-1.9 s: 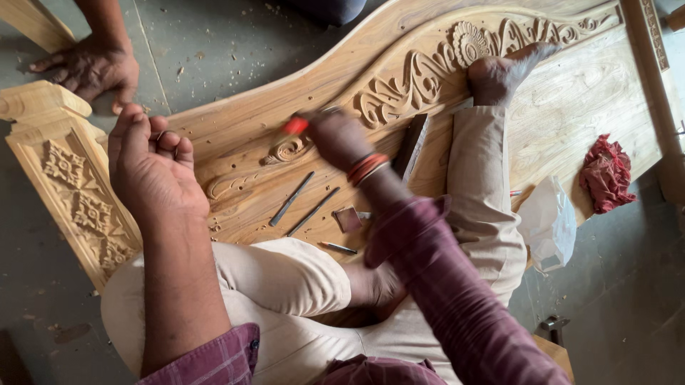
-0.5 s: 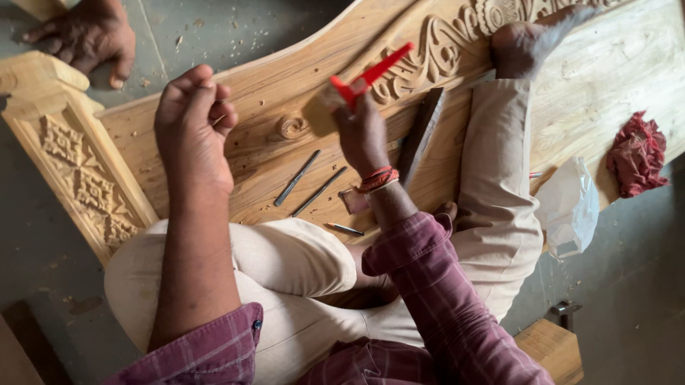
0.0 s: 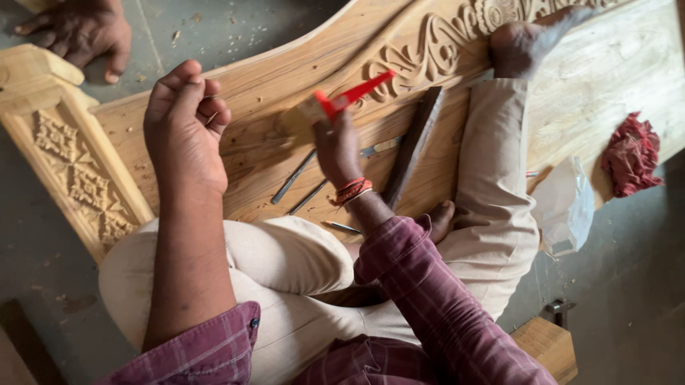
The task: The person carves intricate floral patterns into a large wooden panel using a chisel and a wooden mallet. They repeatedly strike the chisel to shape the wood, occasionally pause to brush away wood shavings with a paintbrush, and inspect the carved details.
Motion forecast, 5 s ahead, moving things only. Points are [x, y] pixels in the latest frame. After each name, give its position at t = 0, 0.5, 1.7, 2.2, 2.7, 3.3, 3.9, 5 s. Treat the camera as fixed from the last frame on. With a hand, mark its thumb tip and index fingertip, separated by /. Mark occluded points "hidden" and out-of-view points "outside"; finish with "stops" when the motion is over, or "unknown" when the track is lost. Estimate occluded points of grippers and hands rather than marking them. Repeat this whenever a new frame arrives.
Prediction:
red-handled paintbrush: [327, 106] [464, 131] [465, 140] stops
dark wooden mallet stick: [413, 149] [413, 149] [452, 167] [454, 168] [452, 170] [465, 169] [468, 84] [294, 55]
wider steel chisel: [293, 176] [293, 176] [333, 163] [317, 163] [322, 168] [320, 172] [317, 178] [317, 178]
thin dark steel chisel: [308, 197] [308, 197] [308, 197] [308, 197] [308, 197] [332, 168] [258, 106] [261, 111]
left hand: [199, 77]/[196, 65] [254, 97]/[254, 93] [324, 172]/[324, 153] [309, 174]/[312, 172] [311, 189]/[310, 190] [328, 185]/[329, 175] [272, 102]/[268, 99] [276, 104]/[269, 105]
right hand: [317, 116]/[326, 98] [452, 138]/[459, 128] [398, 181]/[437, 148] [400, 174]/[431, 149] [399, 173]/[429, 151] [416, 164]/[424, 155] [401, 141]/[425, 97] [272, 74]/[234, 46]

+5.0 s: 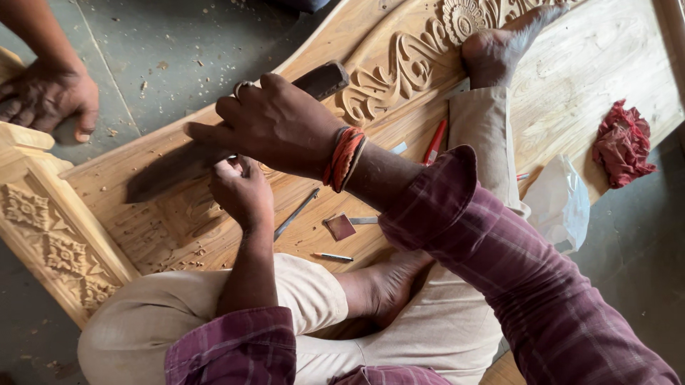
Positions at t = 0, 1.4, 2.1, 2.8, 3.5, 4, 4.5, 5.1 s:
dark wooden mallet stick: [236, 134] [212, 118] [210, 113] [248, 103] [242, 71] hidden hidden [432, 188]
thin dark steel chisel: [232, 161] [240, 146] [231, 142] [241, 138] [236, 124] [244, 125] [249, 122] [310, 193]
left hand: [246, 152]/[239, 154] [244, 145]/[240, 144] [244, 142]/[240, 142] [243, 136]/[242, 135] [249, 129]/[244, 126] [251, 126]/[248, 125] [261, 130]/[257, 127] [311, 218]/[312, 223]
right hand: [229, 138]/[186, 120] [239, 115]/[180, 83] [235, 115]/[184, 83] [239, 104]/[197, 73] [271, 74]/[230, 48] unknown

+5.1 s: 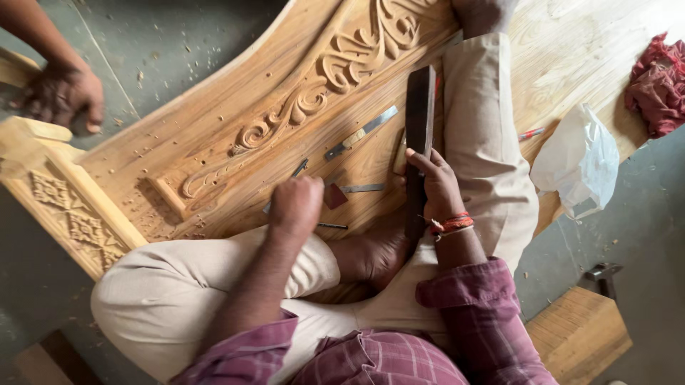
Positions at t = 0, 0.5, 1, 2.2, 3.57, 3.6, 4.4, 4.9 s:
dark wooden mallet stick: [418, 150] [420, 150] [419, 151] [275, 117] [263, 118] [270, 119] [282, 111] [288, 109]
wider steel chisel: [295, 172] [303, 174] [302, 184] hidden hidden hidden [262, 130] [258, 131]
thin dark steel chisel: [286, 161] [328, 204] stops
left hand: [306, 188]/[307, 193] [289, 183]/[285, 177] [294, 185]/[296, 181] [259, 129]/[247, 122] [252, 133]/[242, 124] [254, 132]/[244, 124] [245, 129]/[243, 119] [255, 132]/[254, 129]
right hand: [407, 151]/[409, 153] [410, 154]/[412, 154] [408, 154]/[409, 154] [295, 122]/[267, 89] [285, 123]/[246, 95] [287, 122]/[249, 93] [295, 115]/[261, 82] [306, 116]/[278, 81]

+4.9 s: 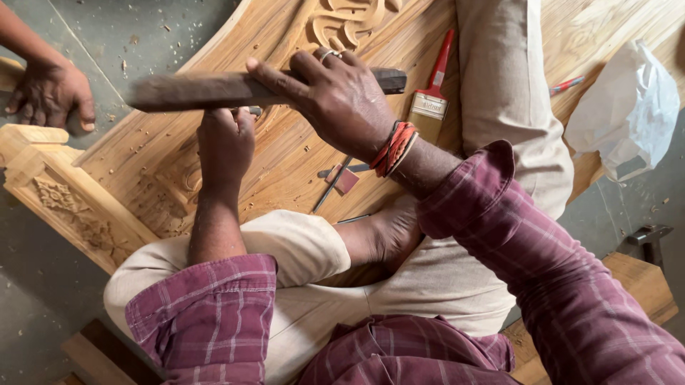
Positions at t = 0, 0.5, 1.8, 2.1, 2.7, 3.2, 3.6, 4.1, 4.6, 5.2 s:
dark wooden mallet stick: [268, 89] [382, 99] [323, 103] [297, 122] [408, 117] [469, 95] [453, 97] [430, 97] [404, 90] [393, 73]
wider steel chisel: [246, 111] [228, 100] [228, 116] [217, 126] [190, 152] [298, 158] [289, 168] stops
thin dark steel chisel: [332, 185] [332, 185] [332, 185] [332, 185] [332, 185] [332, 185] [344, 177] [266, 67] [276, 68] [291, 76]
left hand: [244, 111]/[244, 107] [230, 94]/[228, 91] [238, 110]/[235, 106] [247, 111]/[240, 100] [206, 146]/[193, 129] [301, 170]/[289, 168] [319, 185]/[319, 183] [269, 94]/[272, 82] [275, 81]/[280, 67] [274, 84]/[291, 74]
right hand: [292, 94]/[249, 58] [370, 133]/[389, 88] [333, 148]/[342, 90] [326, 151]/[316, 104] [401, 126]/[400, 113] [450, 108]/[451, 95] [439, 113]/[441, 98] [416, 118]/[421, 99] [391, 125]/[404, 91] [366, 127]/[388, 97]

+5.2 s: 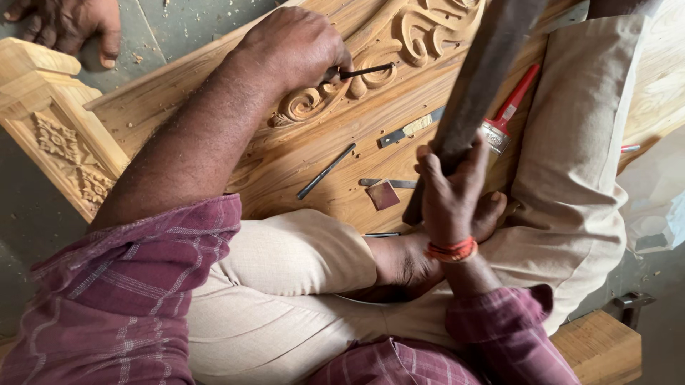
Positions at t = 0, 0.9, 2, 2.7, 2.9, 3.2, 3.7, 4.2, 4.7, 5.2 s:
dark wooden mallet stick: [468, 102] [436, 102] [418, 91] [401, 87] [406, 91] [401, 87] [407, 83] [412, 66] [403, 56] [405, 31]
thin dark steel chisel: [353, 73] [347, 71] [340, 69] [333, 63] [335, 62] [333, 61] [324, 57] [311, 54] [299, 64] [292, 61]
left hand: [327, 75]/[347, 69] [319, 70]/[332, 63] [327, 65]/[333, 54] [317, 63]/[323, 51] [313, 67]/[326, 52] [322, 58]/[328, 49] [306, 59]/[319, 50] [302, 61]/[317, 48] [298, 62]/[313, 47] [305, 62]/[307, 48]
right hand: [420, 150]/[453, 125] [402, 135]/[441, 100] [392, 134]/[430, 95] [390, 131]/[422, 89] [389, 130]/[422, 84] [385, 128]/[413, 84] [388, 119]/[420, 69] [392, 101]/[415, 43] [388, 90]/[399, 26] [384, 71]/outside

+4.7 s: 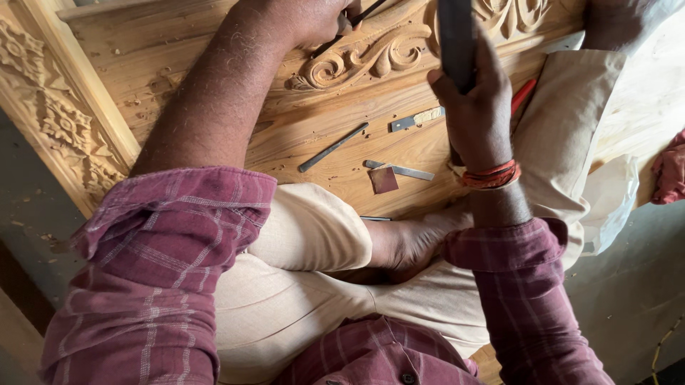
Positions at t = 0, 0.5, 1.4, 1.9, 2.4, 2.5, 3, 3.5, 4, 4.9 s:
dark wooden mallet stick: [457, 47] [470, 24] outside outside outside outside outside outside outside outside
thin dark steel chisel: [350, 25] [348, 19] [347, 11] [343, 13] [338, 14] [340, 7] [336, 6] [325, 2] [320, 3] [315, 3]
left hand: [333, 22]/[352, 11] [345, 25]/[348, 10] [343, 18]/[344, 3] [339, 19]/[341, 6] [334, 15]/[336, 4] [331, 15]/[333, 3] [328, 14]/[326, 13] [325, 8]/[321, 8] [316, 10]/[317, 8] [313, 8]/[315, 4]
right hand: [431, 77]/[463, 17] [437, 57]/outside [441, 33]/outside [440, 31]/outside [436, 27]/outside [438, 22]/outside [433, 20]/outside outside outside outside

